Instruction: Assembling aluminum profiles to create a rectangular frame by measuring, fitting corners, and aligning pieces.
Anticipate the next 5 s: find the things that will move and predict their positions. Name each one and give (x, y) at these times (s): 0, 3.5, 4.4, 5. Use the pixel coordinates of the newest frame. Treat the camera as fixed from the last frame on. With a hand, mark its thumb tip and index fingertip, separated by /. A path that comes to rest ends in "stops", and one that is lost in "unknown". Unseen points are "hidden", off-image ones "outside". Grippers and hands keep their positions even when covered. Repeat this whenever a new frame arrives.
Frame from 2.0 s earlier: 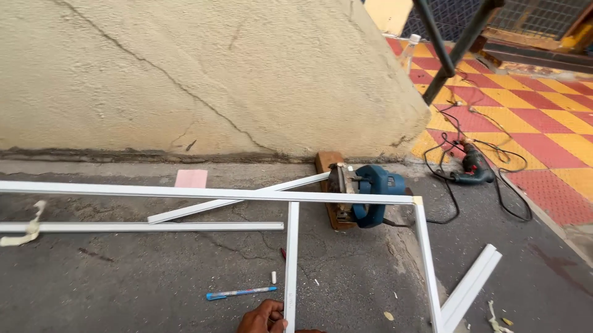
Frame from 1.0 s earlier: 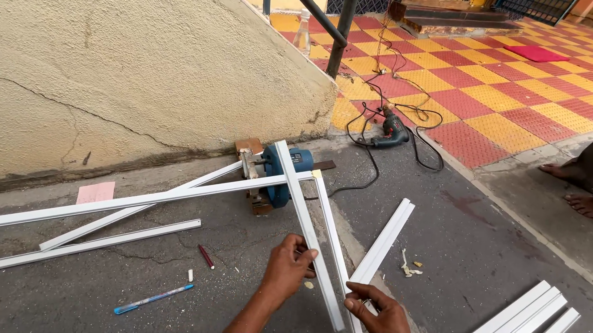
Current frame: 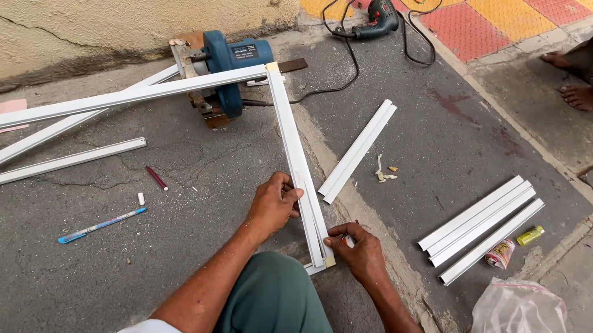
white rectangular aluminum frame: (148, 93) (109, 121) (157, 105) (189, 108)
short white aluminum profile: (297, 176) (313, 169) (121, 94) (171, 118)
orange tape measure: (349, 240) (308, 100) (308, 107) (281, 75)
left hand: (300, 190)/(294, 188) (319, 206)/(312, 204) (145, 105)/(120, 95) (176, 117)/(162, 105)
right hand: (327, 243)/(331, 237) (281, 81)/(274, 79) (299, 73)/(292, 92) (289, 35)/(276, 63)

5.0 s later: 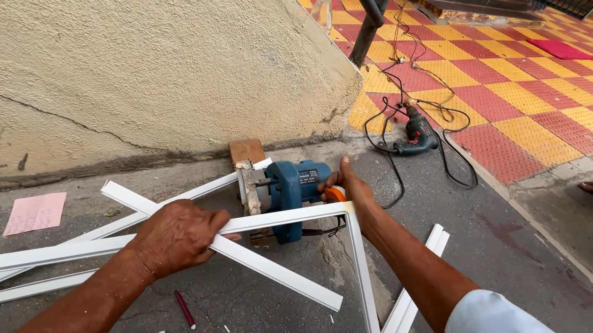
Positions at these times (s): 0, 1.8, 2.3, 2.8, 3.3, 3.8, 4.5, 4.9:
white rectangular aluminum frame: (236, 225) (135, 267) (135, 267) (135, 267) (239, 246) (240, 247) (241, 240) (241, 240)
short white aluminum profile: (221, 244) (311, 298) (338, 307) (344, 332) (347, 320) (347, 319) (341, 315) (340, 309)
orange tape measure: (335, 195) hidden hidden hidden hidden outside outside hidden
left hand: (226, 242)/(213, 229) (321, 300)/(308, 290) (343, 306)/(337, 301) (344, 307)/(337, 300) (345, 297)/(340, 292) (347, 298)/(340, 292) (358, 321)/(342, 307) outside
right hand: (348, 158)/(331, 183) outside unknown

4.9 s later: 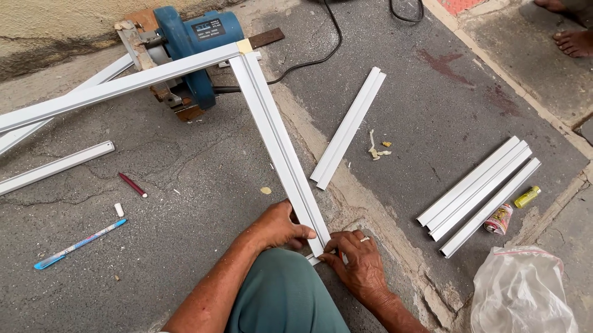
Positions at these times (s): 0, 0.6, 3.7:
white rectangular aluminum frame: (130, 83) (127, 84) (28, 101)
short white aluminum profile: (275, 155) (274, 156) (350, 137)
left hand: (313, 233)/(308, 215) (312, 245)/(310, 234) (307, 139)/(286, 128)
right hand: (322, 260)/(329, 250) (320, 260)/(328, 253) (333, 203)/(332, 202)

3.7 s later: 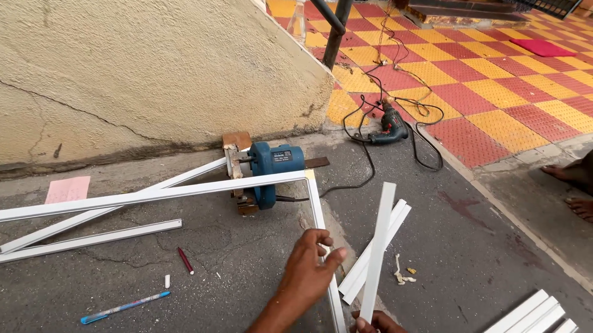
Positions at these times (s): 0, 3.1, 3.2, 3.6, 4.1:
white rectangular aluminum frame: (158, 194) outside outside hidden hidden
left hand: (345, 251)/(327, 238) outside outside unknown

